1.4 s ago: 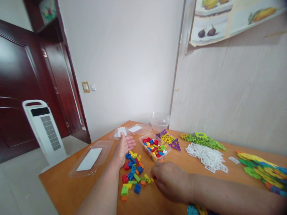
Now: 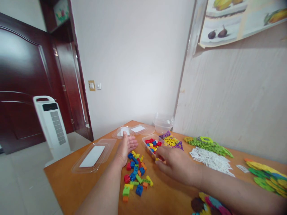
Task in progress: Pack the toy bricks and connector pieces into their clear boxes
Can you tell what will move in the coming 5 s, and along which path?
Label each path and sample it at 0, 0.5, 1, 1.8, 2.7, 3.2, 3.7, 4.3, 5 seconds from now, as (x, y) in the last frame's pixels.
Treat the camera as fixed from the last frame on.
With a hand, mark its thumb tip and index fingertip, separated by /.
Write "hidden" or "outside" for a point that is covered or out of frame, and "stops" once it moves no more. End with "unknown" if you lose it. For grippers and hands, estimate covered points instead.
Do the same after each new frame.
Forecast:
long yellow brick: (150, 180) (150, 180) (153, 169) (156, 158) (156, 158) hidden hidden hidden hidden
long orange brick: (143, 165) (143, 165) (143, 165) (143, 165) (145, 168) (146, 170) (152, 149) hidden hidden
right hand: (160, 161)/(160, 161) (157, 186)/(150, 181) (159, 173)/(153, 168) (154, 190)/(150, 183) (152, 181)/(146, 171) (151, 177)/(149, 172) (153, 153)/(152, 149) (147, 177)/(145, 174) (147, 158)/(146, 158)

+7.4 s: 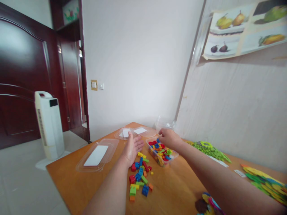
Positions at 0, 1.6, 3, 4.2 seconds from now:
long yellow brick: (142, 155) hidden (152, 147) (156, 142)
right hand: (160, 138)/(159, 136) (140, 154)/(141, 154) (152, 149)/(153, 147) (145, 165)/(147, 162)

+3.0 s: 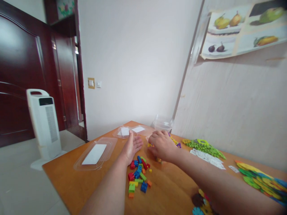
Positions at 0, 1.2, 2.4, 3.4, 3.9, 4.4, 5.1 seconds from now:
long yellow brick: (151, 145) (154, 141) (154, 141) (154, 141) (154, 141) hidden hidden
right hand: (151, 147)/(151, 144) (143, 163)/(146, 160) (138, 156)/(138, 156) (146, 158)/(146, 157) (143, 161)/(142, 159) (150, 149)/(148, 149) (148, 170)/(150, 166)

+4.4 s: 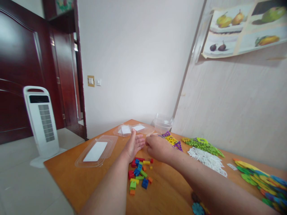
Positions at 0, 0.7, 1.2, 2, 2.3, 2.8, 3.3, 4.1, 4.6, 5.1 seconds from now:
blue brick: (139, 168) (139, 168) (139, 168) (138, 167) (157, 144) hidden hidden hidden hidden hidden
right hand: (150, 147)/(148, 147) (149, 167)/(150, 163) (150, 161)/(152, 160) (143, 168)/(141, 166) (157, 150)/(158, 149) (151, 160)/(151, 160) unknown

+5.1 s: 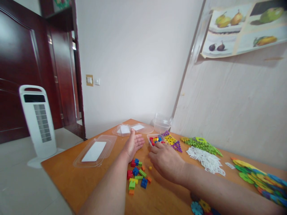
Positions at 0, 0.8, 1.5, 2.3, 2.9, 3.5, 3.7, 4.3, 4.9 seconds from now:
small red brick: (133, 164) (133, 164) (133, 164) (145, 147) (152, 137) (147, 136) (151, 132) hidden hidden
small blue brick: (136, 161) (136, 161) hidden hidden hidden (148, 141) (148, 141) (149, 140) (150, 138)
left hand: (132, 130)/(142, 136) (132, 130)/(142, 135) (130, 130)/(142, 134) (128, 130)/(141, 134) (131, 130)/(142, 135) (149, 141)/(149, 140) (148, 141)/(147, 140) (148, 140)/(147, 141) (137, 131)/(140, 138)
right hand: (153, 160)/(153, 161) (153, 176)/(153, 174) (141, 161)/(143, 160) (135, 164)/(138, 163) (154, 136)/(155, 139) (149, 137)/(150, 140) (152, 133)/(152, 136) (150, 145)/(148, 144) (156, 140)/(153, 142)

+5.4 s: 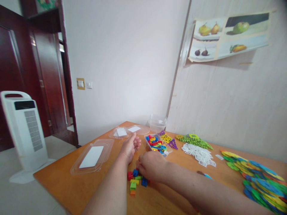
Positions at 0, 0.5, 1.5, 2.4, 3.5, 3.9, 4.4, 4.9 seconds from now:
long lime green plate: hidden (144, 173) (144, 173) (144, 173) (144, 173) (147, 173) (154, 150) hidden
right hand: (140, 166)/(144, 166) (145, 155)/(144, 157) (153, 158)/(151, 158) (154, 177)/(155, 180) (153, 170)/(148, 171) (152, 176)/(147, 175) (159, 149)/(155, 150) (147, 180)/(145, 176)

